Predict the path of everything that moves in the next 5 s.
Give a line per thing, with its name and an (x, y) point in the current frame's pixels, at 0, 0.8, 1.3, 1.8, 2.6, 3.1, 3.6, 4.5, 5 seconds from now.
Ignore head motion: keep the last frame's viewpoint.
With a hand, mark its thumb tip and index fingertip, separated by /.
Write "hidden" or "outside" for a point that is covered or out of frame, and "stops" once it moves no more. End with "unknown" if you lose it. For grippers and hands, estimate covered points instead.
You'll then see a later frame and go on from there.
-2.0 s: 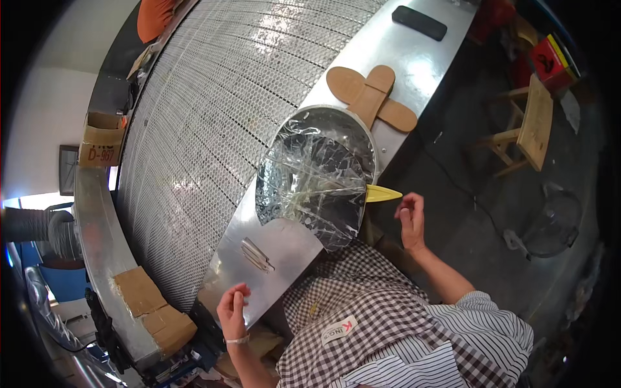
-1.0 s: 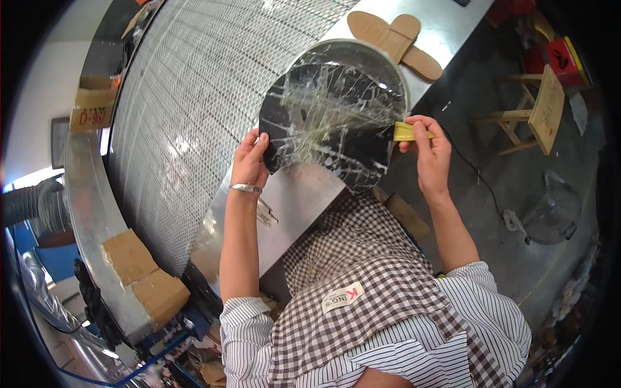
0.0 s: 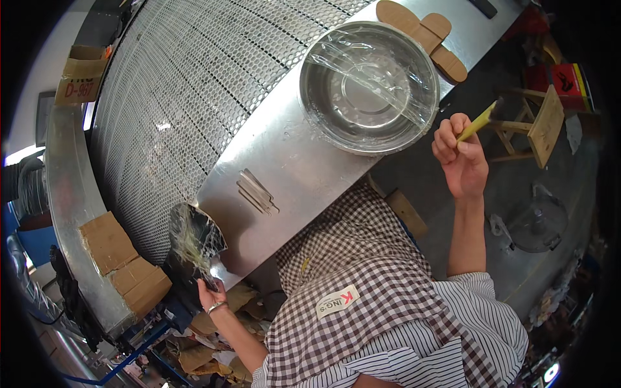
yellow brush: (478, 121) (457, 117) (475, 153) (481, 166) (450, 134) (441, 120) (427, 107) (307, 190) (294, 207)
steel bowl: (369, 88) (371, 96) (384, 128) (399, 123) (360, 102) (354, 100) (348, 103) (333, 116) (333, 116)
left hand: (198, 279)/(201, 275) (199, 274)/(189, 270) (208, 268)/(201, 262) (209, 264)/(203, 256) (210, 266)/(210, 261) (222, 257)/(224, 254) (256, 203)/(258, 195) (259, 207)/(259, 201) (237, 239)/(231, 236)
right hand: (456, 138)/(457, 126) (433, 113)/(426, 118) (454, 149)/(440, 152) (462, 156)/(448, 159) (429, 125)/(421, 133) (415, 118)/(409, 119) (409, 108)/(405, 114) (325, 205)/(316, 188) (309, 218)/(301, 202)

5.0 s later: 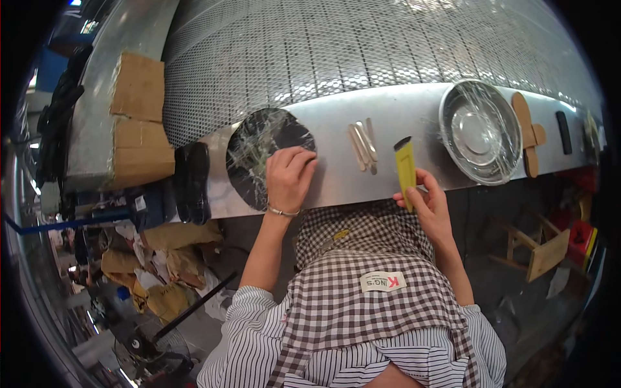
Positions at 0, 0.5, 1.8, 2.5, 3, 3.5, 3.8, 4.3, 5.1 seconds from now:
yellow brush: (406, 170) (290, 147) (294, 151) stops
thin metal strip: hidden hidden (365, 145) (373, 143) (419, 161) (484, 175) (481, 176) (475, 172) (458, 152)
left hand: (314, 164)/(313, 157) (283, 189)/(275, 171) (360, 158)/(358, 145) (362, 160)/(368, 141) (364, 157)/(368, 140) (451, 197)/(452, 201) (471, 187)/(475, 192) (465, 178)/(472, 190) (461, 177)/(465, 193)
right hand: (409, 188)/(406, 171) (300, 161)/(300, 145) (377, 154)/(381, 150) (381, 147)/(385, 149) (438, 171)/(438, 166) (496, 187)/(494, 180) (499, 190)/(496, 182) (489, 186)/(489, 178) (471, 170)/(470, 155)

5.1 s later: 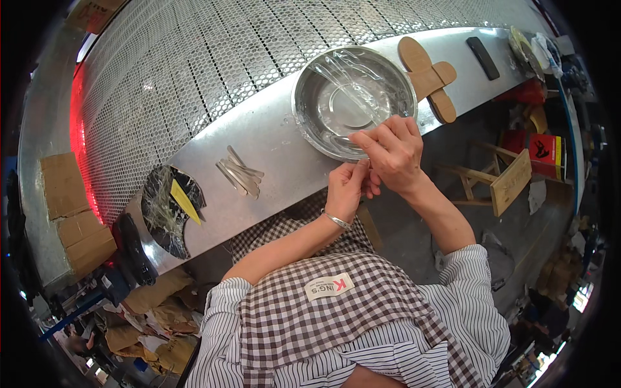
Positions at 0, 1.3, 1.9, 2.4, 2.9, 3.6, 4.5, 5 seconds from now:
thin metal strip: (343, 137) (355, 137) (357, 152) (346, 151) (335, 129) (354, 156) (313, 128) (321, 129)
right hand: (368, 150)/(359, 135) (380, 150)/(375, 136) (382, 159)/(376, 154) (370, 161)/(364, 152) (365, 140)/(357, 131) (377, 168)/(372, 157) (336, 134)/(328, 127) (346, 138)/(339, 129)

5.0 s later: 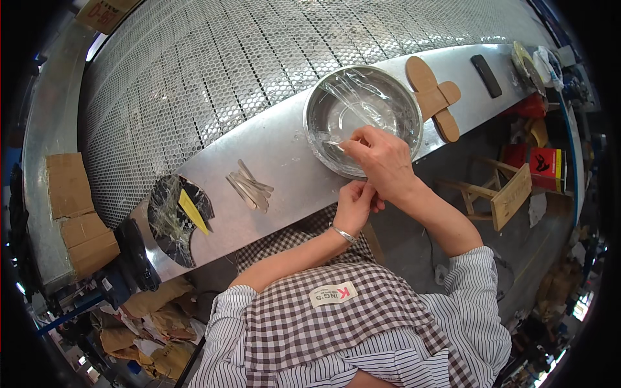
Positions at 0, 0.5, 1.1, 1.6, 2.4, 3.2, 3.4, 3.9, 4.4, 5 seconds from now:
thin metal strip: (334, 145) (342, 154) (330, 145) (331, 138) (327, 144) (325, 143) (323, 142) (314, 140) (315, 133) (319, 143)
left hand: (373, 180)/(382, 195) (373, 181)/(379, 195) (367, 179)/(376, 195) (370, 179)/(378, 195) (366, 179)/(375, 195) (364, 178)/(373, 194) (362, 179)/(369, 192) (356, 179)/(361, 179) (350, 172)/(354, 167) (356, 177)/(358, 175)
right hand: (359, 154)/(352, 145) (366, 165)/(363, 158) (353, 156)/(344, 146) (355, 148)/(347, 142) (350, 151)/(341, 146) (347, 151)/(340, 147) (342, 148)/(337, 146) (332, 149)/(333, 153) (332, 143)/(331, 146) (338, 151)/(335, 154)

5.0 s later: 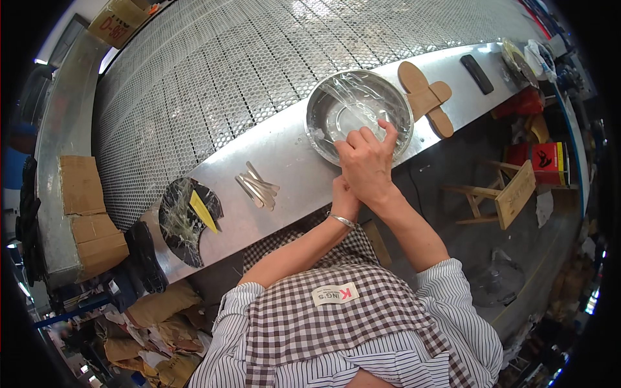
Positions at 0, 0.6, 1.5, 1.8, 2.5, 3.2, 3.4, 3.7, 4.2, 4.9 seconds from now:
thin metal strip: (330, 142) (325, 135) (318, 126) (318, 125) (327, 122) (325, 147) (324, 146) (321, 143) (334, 153) (319, 146)
left hand: (366, 175)/(368, 174) (366, 170)/(370, 164) (370, 170)/(368, 165) (367, 171)/(367, 171) (367, 177)/(370, 181) (363, 179)/(366, 182) stops
right hand: (348, 149)/(345, 151) (332, 151)/(332, 151) (332, 132)/(333, 139) (334, 133)/(331, 137) (343, 132)/(341, 133) (347, 154)/(340, 151) (347, 153)/(340, 152) (342, 148)/(334, 148) (353, 156)/(347, 154) (341, 150)/(334, 151)

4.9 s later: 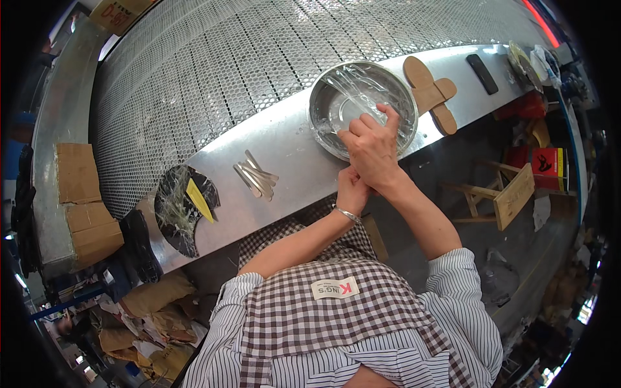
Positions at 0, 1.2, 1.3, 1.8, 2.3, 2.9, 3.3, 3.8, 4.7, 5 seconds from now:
thin metal strip: (332, 132) (344, 140) (352, 137) (335, 138) (330, 131) (332, 127) (328, 131) (320, 125) (323, 112) (328, 109)
right hand: (354, 137)/(347, 137) (358, 144)/(354, 143) (359, 146)/(355, 144) (352, 140)/(347, 139) (349, 135)/(344, 133) (350, 134)/(346, 133) (348, 135)/(342, 135) (340, 132)/(337, 134) (339, 115)/(337, 115) (341, 115)/(338, 113)

